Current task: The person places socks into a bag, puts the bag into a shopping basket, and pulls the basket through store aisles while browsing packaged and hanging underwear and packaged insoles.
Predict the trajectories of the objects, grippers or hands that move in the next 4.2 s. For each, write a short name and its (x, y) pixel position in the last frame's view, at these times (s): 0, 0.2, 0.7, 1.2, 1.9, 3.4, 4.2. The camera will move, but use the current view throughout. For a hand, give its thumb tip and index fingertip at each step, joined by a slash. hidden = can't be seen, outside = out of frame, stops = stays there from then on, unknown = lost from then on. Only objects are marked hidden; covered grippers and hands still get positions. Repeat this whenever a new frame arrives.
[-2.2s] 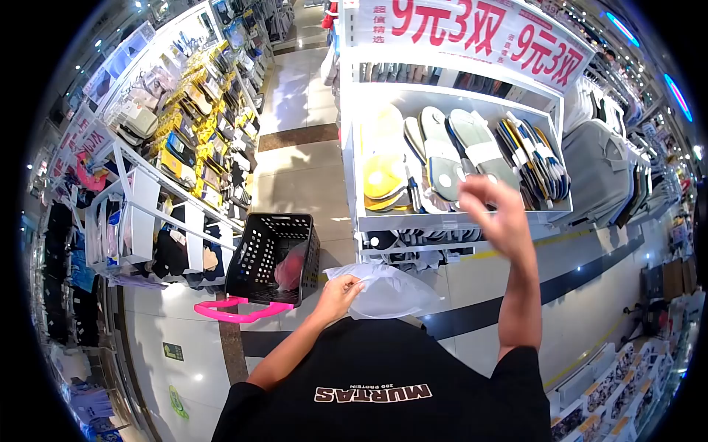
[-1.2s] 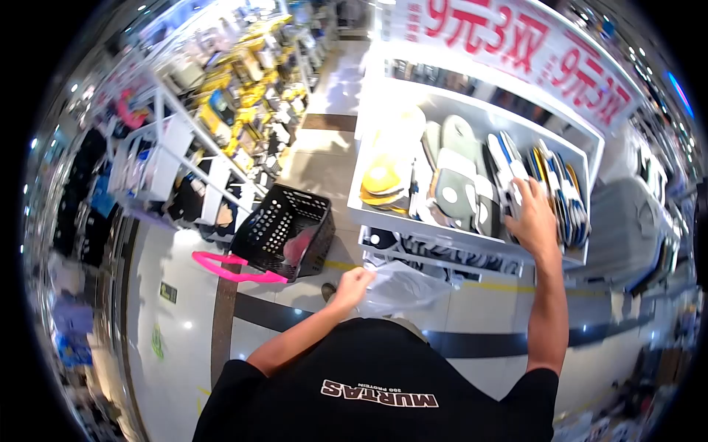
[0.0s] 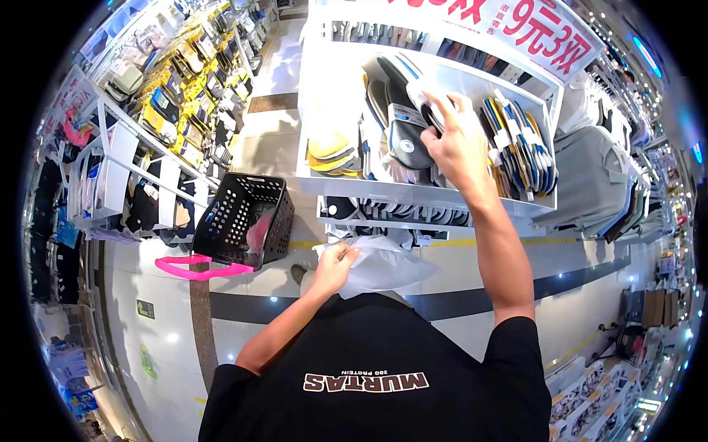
translucent plastic bag: (382, 265) (373, 263) (377, 259) (358, 269) (335, 264) (375, 271) (369, 265)
bunch of black, white and navy sock packs: (426, 99) (436, 101) (513, 170) (409, 259) (343, 264) (382, 264) (368, 261)
bunch of sock packs with gray-green front: (506, 141) (506, 141) (506, 141) (506, 141) (506, 141) (509, 142) (485, 224)
left hand: (357, 249)/(353, 257) (349, 251)/(343, 261) (351, 244)/(345, 253) (353, 242)/(354, 249) (377, 256)/(375, 265) (349, 248)/(356, 250) (343, 239)/(348, 245)
right hand: (434, 130)/(431, 92) (445, 134)/(462, 97) (501, 227)/(513, 192) (442, 281)/(438, 252) (375, 273)/(375, 260) (515, 168)/(531, 148) (515, 262)/(520, 224)

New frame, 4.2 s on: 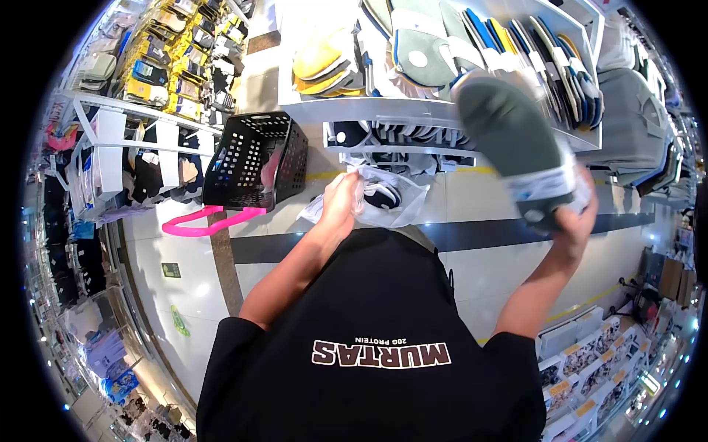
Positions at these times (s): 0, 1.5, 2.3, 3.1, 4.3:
translucent plastic bag: (384, 199) (391, 210) (384, 207) (368, 209) (389, 196)
bunch of black, white and navy sock packs: (382, 196) (399, 202) (390, 198) hidden (400, 185)
bunch of sock packs with gray-green front: (522, 155) (388, 212) (382, 210) (376, 209) hidden
bunch of sock packs with beige front: (575, 80) (575, 80) (583, 61) (436, 203) (379, 200)
left hand: (352, 170)/(358, 177) (360, 183)/(364, 191) (356, 181)/(358, 190) (356, 175)/(361, 185) (364, 183)/(370, 191)
right hand: (562, 211)/(566, 162) (560, 117)/(566, 108) (593, 96)/(612, 87) (474, 224)/(476, 198) (371, 221)/(371, 208)

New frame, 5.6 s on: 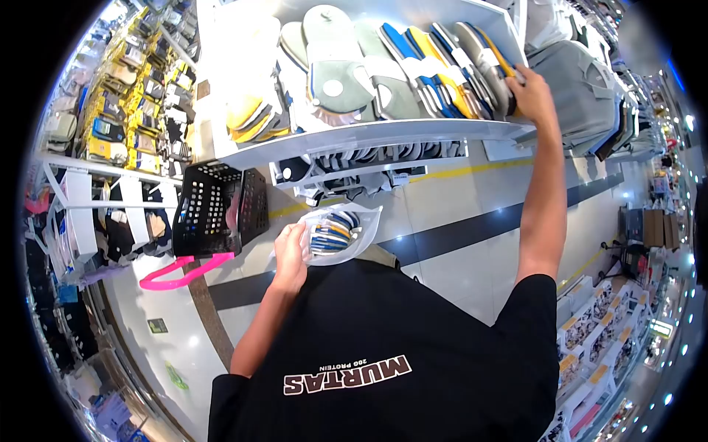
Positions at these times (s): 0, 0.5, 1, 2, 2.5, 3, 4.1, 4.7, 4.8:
bunch of sock packs with bright blue front: (412, 70) (412, 70) (412, 70) (412, 70) (412, 70) (412, 70) (422, 64) (384, 52) (385, 54)
right hand: (510, 75)/(518, 65) (489, 94)/(506, 66) (501, 89)/(520, 64) (512, 76)/(520, 64) (498, 81)/(509, 72) (496, 82)/(508, 63) (432, 79)/(444, 53) (375, 88)/(390, 36) (384, 89)/(395, 36)

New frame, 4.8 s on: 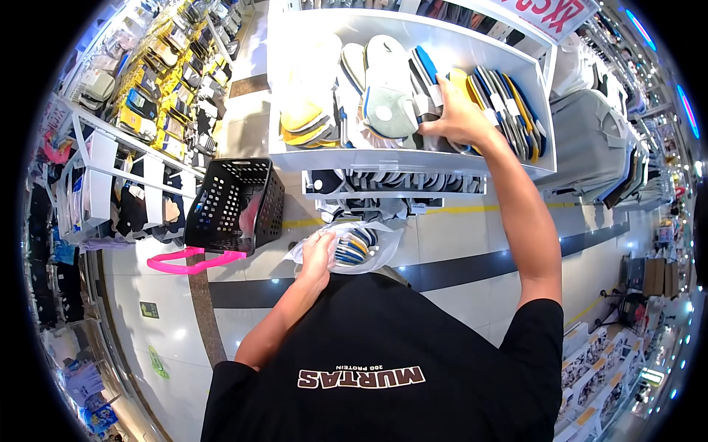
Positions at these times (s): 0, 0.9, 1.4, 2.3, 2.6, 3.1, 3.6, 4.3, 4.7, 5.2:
translucent plastic bag: (357, 248) (346, 237) (329, 241) (341, 233) (342, 239) (252, 216) (210, 196) (238, 216) (241, 222) (241, 222)
black shopping basket with pink handle: (234, 207) (234, 207) (234, 207) (234, 207) (234, 207) (234, 207) (234, 207) (234, 207) (234, 207) (213, 212)
bunch of black, white and navy sock packs: (364, 236) (349, 225) hidden hidden hidden (277, 210) hidden hidden hidden hidden
bunch of sock packs with gray-green front: (356, 245) (342, 234) hidden hidden hidden (268, 219) hidden hidden hidden hidden
bunch of sock packs with beige front: (347, 254) (334, 244) hidden hidden hidden (261, 230) hidden hidden hidden hidden
bunch of sock packs with bright blue front: (431, 91) (473, 190) (375, 250) (351, 252) (332, 241) (245, 222) (200, 196) hidden hidden hidden
left hand: (331, 231)/(333, 236) (316, 220)/(319, 225) (334, 224)/(338, 229) (349, 238)/(351, 241) (315, 218)/(320, 220) (211, 191)/(217, 196) (180, 184)/(182, 187) (224, 221)/(224, 220) (207, 197)/(209, 197) (180, 276)/(175, 268)
right hand: (427, 122)/(442, 75) (500, 237)/(484, 188) (387, 251)/(375, 249) (347, 236)/(341, 242) (347, 256)/(351, 242) (352, 234)/(348, 232) (324, 247)/(328, 243) (304, 305)/(312, 302) (245, 250)/(252, 241) (210, 287)/(211, 273)

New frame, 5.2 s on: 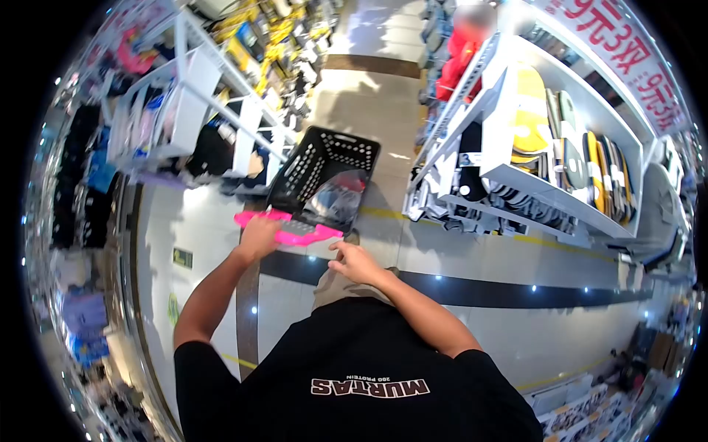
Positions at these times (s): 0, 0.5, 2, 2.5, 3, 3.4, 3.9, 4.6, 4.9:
translucent plastic bag: (337, 199) (341, 210) (315, 265) (311, 281) (324, 303) (373, 330) (442, 338) (513, 315) (537, 298)
black shopping basket with pink handle: (326, 181) (329, 199) (300, 272) (296, 290) (316, 323) (374, 354) (457, 362) (538, 325) (562, 303)
left hand: (281, 242)/(277, 231) (323, 259)/(319, 255) (243, 319)/(245, 315) (225, 306)/(229, 304) (264, 311)/(268, 310) (328, 355)/(334, 353) (424, 356)/(423, 350) (515, 333)/(513, 329) (543, 333)/(543, 328)
right hand: (332, 264)/(333, 248) (328, 274)/(328, 254) (246, 325)/(253, 311) (224, 314)/(236, 306) (259, 315)/(275, 311) (325, 360)/(339, 355) (419, 374)/(422, 372) (514, 353)/(514, 352) (546, 344)/(547, 340)

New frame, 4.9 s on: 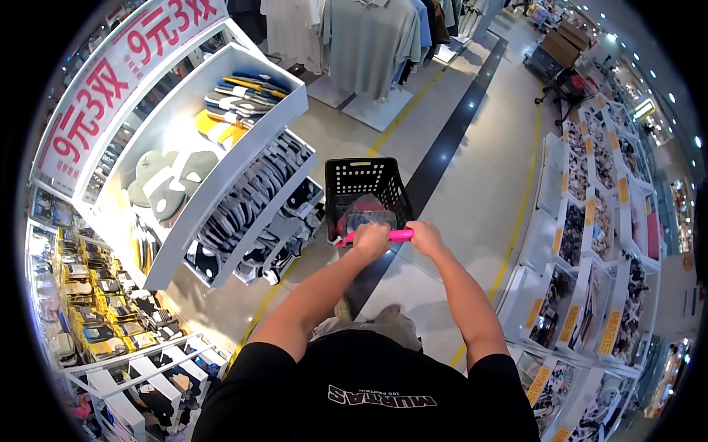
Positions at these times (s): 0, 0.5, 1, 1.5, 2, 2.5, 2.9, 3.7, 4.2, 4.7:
translucent plastic bag: (367, 217) (381, 144) (362, 100) (320, 75) (302, 51) (282, 39) (263, 51) (241, 36) hidden hidden
black shopping basket with pink handle: (366, 199) (363, 148) (340, 117) (308, 95) (289, 78) (269, 67) (256, 71) (240, 71) stops
blue underwear pack with orange header: hidden hidden hidden hidden (193, 51) (193, 51) (193, 51) (191, 52) (186, 55) (200, 37)
left hand: (387, 240)/(382, 236) (376, 165)/(369, 163) (367, 117)/(359, 117) (332, 86)/(327, 88) (302, 68)/(297, 70) (287, 48)/(278, 43) (287, 62)/(285, 64) (208, 37)/(198, 37) (193, 39)/(190, 45) (201, 20)/(195, 29)
right hand: (412, 234)/(408, 231) (397, 160)/(392, 156) (379, 108)/(373, 109) (344, 77)/(340, 78) (314, 58)/(309, 59) (290, 47)/(286, 50) (274, 44)/(272, 45) (232, 56)/(227, 56) (204, 37)/(193, 39) (208, 35)/(198, 37)

